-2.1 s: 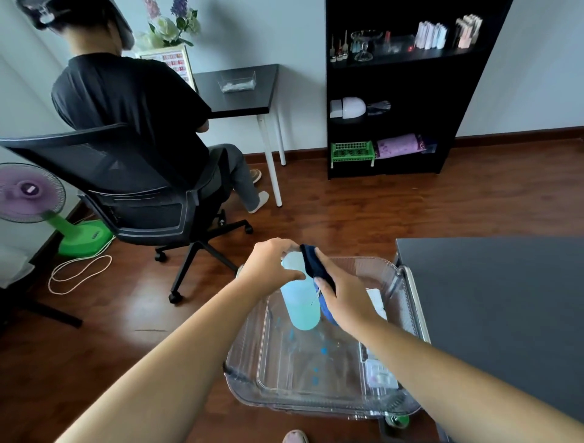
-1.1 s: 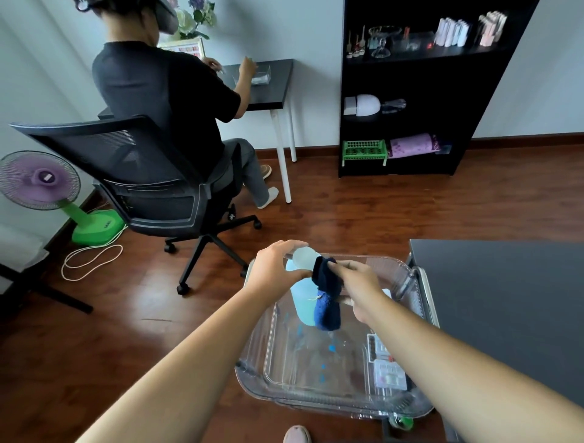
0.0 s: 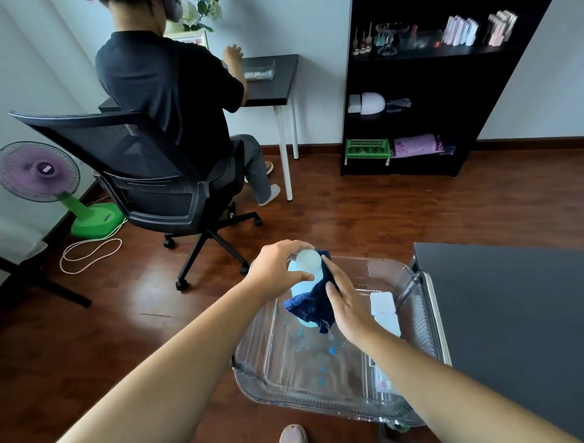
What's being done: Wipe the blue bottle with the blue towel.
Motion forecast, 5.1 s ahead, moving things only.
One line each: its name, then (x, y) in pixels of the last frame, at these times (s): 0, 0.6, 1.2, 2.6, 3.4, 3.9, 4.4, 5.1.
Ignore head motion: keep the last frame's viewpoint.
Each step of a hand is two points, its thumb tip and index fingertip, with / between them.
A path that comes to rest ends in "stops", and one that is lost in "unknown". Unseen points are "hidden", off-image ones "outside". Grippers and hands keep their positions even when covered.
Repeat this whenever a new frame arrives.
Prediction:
light blue plastic bottle: (308, 285) (307, 283) (319, 289) (322, 266) (311, 250) (309, 217) (324, 204) (328, 203)
dark blue towel: (315, 300) (318, 294) (335, 297) (326, 276) (313, 240) (324, 266) (330, 166) (338, 149)
left hand: (313, 275)/(311, 246) (313, 275)/(312, 244) (326, 275)/(325, 248) (328, 227)/(325, 219) (305, 178)/(303, 162) (299, 163)/(286, 154) (313, 179)/(296, 147) (320, 155)/(328, 141)
right hand: (326, 281)/(319, 256) (321, 280)/(324, 250) (332, 291)/(333, 252) (321, 260)/(349, 215) (307, 208)/(324, 159) (309, 240)/(339, 186) (320, 137)/(330, 95) (331, 115)/(347, 57)

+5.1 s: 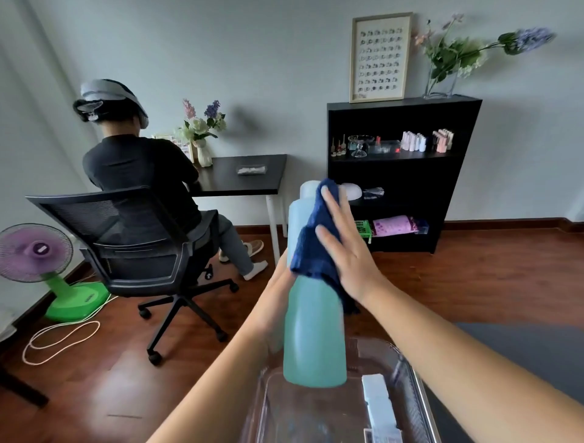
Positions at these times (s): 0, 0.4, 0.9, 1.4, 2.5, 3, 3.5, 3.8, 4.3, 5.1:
light blue plastic bottle: (314, 288) (303, 274) (318, 291) (307, 273) (317, 276) (318, 284) (308, 270) (323, 291) (309, 272) (303, 264)
dark blue towel: (319, 247) (316, 332) (326, 239) (308, 290) (331, 248) (319, 251) (318, 296) (322, 239) (311, 295) (316, 307)
left hand: (307, 250)/(312, 238) (292, 242)/(290, 220) (318, 261)/(299, 230) (292, 244)/(292, 216) (306, 250)/(295, 217) (302, 246)/(305, 223) (296, 233)/(289, 204) (305, 256)/(315, 230) (297, 234)/(289, 204) (301, 234)/(284, 205)
right hand: (313, 224)/(322, 187) (302, 322)/(331, 262) (315, 226)/(321, 190) (298, 291)/(307, 238) (322, 236)/(330, 193) (308, 256)/(310, 207) (300, 310)/(326, 239) (313, 242)/(311, 195) (294, 320)/(315, 247) (302, 334)/(322, 260)

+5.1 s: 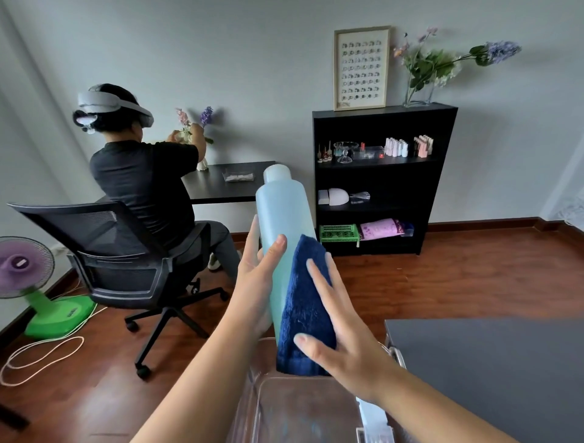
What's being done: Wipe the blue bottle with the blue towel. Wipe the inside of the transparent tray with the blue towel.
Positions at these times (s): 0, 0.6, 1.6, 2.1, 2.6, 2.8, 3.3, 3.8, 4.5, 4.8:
light blue plastic bottle: (291, 267) (313, 276) (288, 270) (292, 331) (325, 353) stops
dark blue towel: (305, 306) (312, 226) (313, 322) (341, 377) (361, 419) (361, 425) outside outside (276, 411) (285, 424)
left hand: (289, 237)/(272, 210) (298, 230)/(283, 201) (290, 246)/(260, 219) (313, 332)/(277, 287) (344, 368)/(314, 326) (347, 370)/(320, 327) (307, 395)/(285, 349) (240, 393)/(238, 354) (231, 392)/(237, 355) (232, 392)/(238, 355)
right hand: (292, 333)/(309, 261) (302, 230)/(303, 179) (302, 308)/(314, 263) (333, 351)/(330, 320) (353, 389)/(355, 360) (352, 396)/(353, 367) (332, 419)/(330, 385) outside (252, 442)/(257, 402) outside/(275, 409)

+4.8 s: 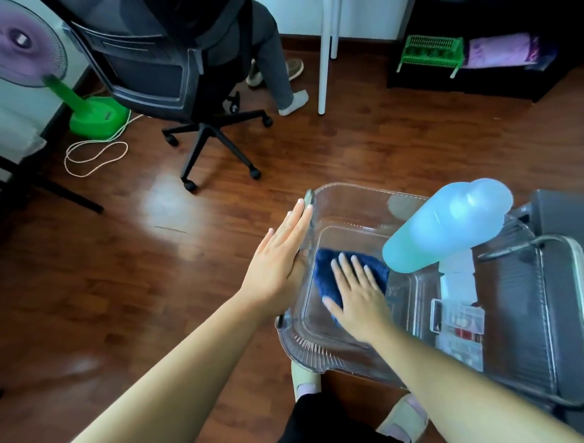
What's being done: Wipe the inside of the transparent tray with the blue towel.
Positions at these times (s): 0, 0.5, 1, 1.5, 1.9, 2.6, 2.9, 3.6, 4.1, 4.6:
dark blue towel: (349, 277) (330, 314) (343, 314) (355, 307) (343, 281) (335, 304) (367, 289) (371, 319) stops
left hand: (300, 247)/(309, 204) (301, 243)/(310, 202) (296, 243)/(312, 201) (297, 244)/(312, 202) (294, 244)/(313, 203) (293, 248)/(315, 205) (294, 248)/(316, 205) (294, 247)/(316, 204) (411, 269)/(391, 190) (467, 249)/(443, 190)
right hand: (326, 294)/(337, 259) (320, 346)/(302, 313) (334, 338)/(319, 307) (368, 325)/(339, 323) (339, 303)/(322, 292) (317, 333)/(305, 306) (361, 309)/(347, 282) (368, 337)/(362, 312) (387, 349)/(372, 311) (392, 347)/(374, 314)

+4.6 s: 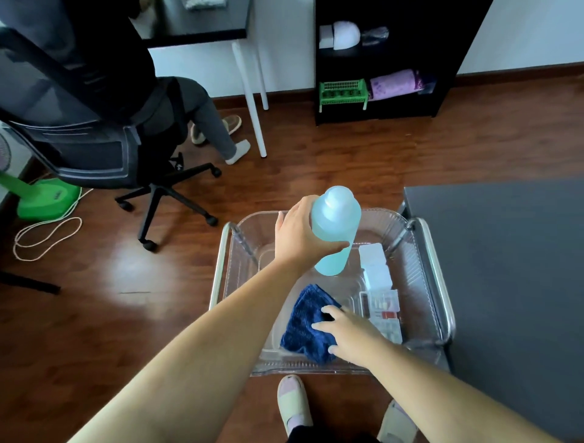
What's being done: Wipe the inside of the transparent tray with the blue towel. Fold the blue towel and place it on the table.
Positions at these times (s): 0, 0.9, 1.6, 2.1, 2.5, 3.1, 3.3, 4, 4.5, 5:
light blue plastic bottle: (335, 230) (257, 259) (252, 257) (253, 256) (252, 259) (252, 258) (251, 259) (254, 263) stops
dark blue towel: (311, 323) (313, 323) (323, 280) (320, 269) (317, 308) (317, 325) (321, 324) (317, 305) (456, 242) outside
left hand: (348, 241)/(322, 202) (269, 269)/(236, 225) (266, 273)/(233, 224) (267, 274)/(234, 227) (267, 275)/(232, 225) (267, 273)/(228, 222) (262, 277)/(218, 229) (282, 303)/(248, 229) (435, 221)/(425, 214) (557, 333)/(530, 317)
right hand: (332, 342)/(313, 317) (324, 336)/(301, 314) (309, 292)/(321, 263) (304, 286)/(317, 253) (301, 326)/(310, 282) (309, 311)/(314, 284) (320, 296)/(321, 267) (312, 300)/(312, 285) (494, 242)/(497, 230) outside

